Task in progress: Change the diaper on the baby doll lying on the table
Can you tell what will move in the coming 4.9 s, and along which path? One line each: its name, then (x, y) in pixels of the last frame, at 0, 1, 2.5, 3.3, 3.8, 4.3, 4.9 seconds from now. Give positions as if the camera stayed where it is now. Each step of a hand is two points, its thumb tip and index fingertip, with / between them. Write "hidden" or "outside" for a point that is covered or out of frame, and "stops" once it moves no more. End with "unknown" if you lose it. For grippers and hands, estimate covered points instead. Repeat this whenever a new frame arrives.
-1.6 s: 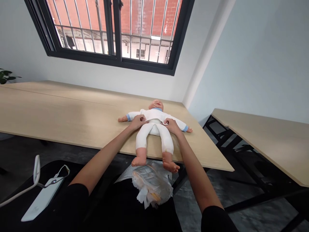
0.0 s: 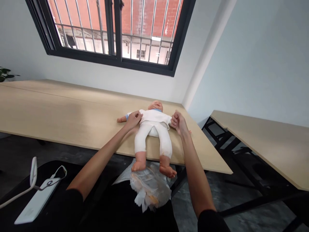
left hand: (143, 116)/(140, 120) (141, 171)/(145, 150) (135, 172)/(136, 169) (137, 171)/(138, 168) (141, 173)/(139, 167) stops
right hand: (175, 112)/(178, 122) (154, 172)/(151, 157) (171, 169)/(169, 163) (168, 167)/(166, 166) (155, 177)/(161, 169) (155, 176)/(160, 169) (157, 177)/(162, 171)

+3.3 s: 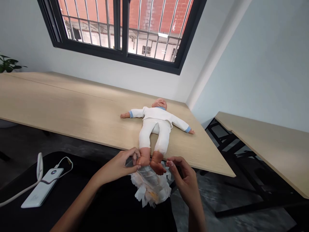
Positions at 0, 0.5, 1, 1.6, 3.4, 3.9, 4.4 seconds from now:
white disposable diaper: (151, 185) (151, 185) (151, 185) (151, 185) (154, 190) (154, 191) (150, 192)
left hand: (140, 166)/(141, 163) (144, 168)/(142, 162) (144, 167)/(142, 161) (144, 168)/(141, 163) (148, 170)/(155, 168) (154, 183)/(157, 165) (153, 168)/(156, 159)
right hand: (170, 164)/(168, 162) (157, 173)/(163, 165) (157, 171)/(162, 165) (158, 173)/(163, 167) (159, 193)/(155, 175) (175, 163)/(168, 161) (178, 162)/(182, 152)

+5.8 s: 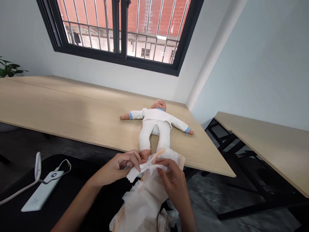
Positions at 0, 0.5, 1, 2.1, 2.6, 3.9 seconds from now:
left hand: (140, 171)/(140, 174) (144, 163)/(143, 161) (148, 167)/(146, 156) (152, 174)/(154, 169) (147, 170)/(152, 163) (139, 151)/(137, 161)
right hand: (160, 167)/(158, 167) (152, 172)/(152, 165) (156, 169)/(153, 173) (151, 178)/(151, 175) (150, 178)/(147, 172) (151, 171)/(149, 168)

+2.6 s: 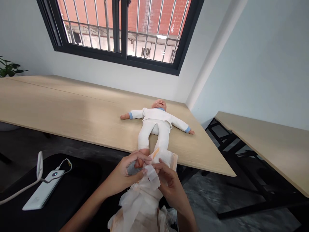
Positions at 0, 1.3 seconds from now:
left hand: (147, 170)/(152, 162) (139, 150)/(137, 160)
right hand: (150, 177)/(147, 172) (151, 170)/(149, 167)

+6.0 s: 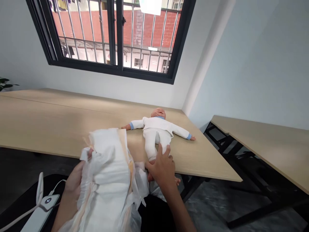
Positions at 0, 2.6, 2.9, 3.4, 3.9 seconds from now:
white disposable diaper: (109, 184) (148, 149) (151, 158) (166, 157) (166, 157)
left hand: (97, 158)/(99, 158) (153, 135)/(152, 135) (153, 150)/(155, 145) unknown
right hand: (149, 162)/(160, 146) (156, 153)/(161, 145) (157, 152)/(163, 148) (171, 151)/(168, 144) (187, 149)/(179, 143)

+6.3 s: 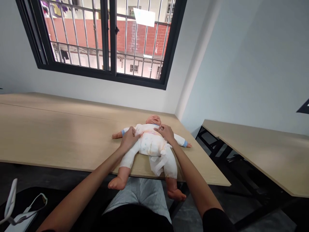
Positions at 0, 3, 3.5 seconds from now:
right hand: (153, 130)/(159, 133) (166, 142)/(170, 139) (175, 137)/(174, 138)

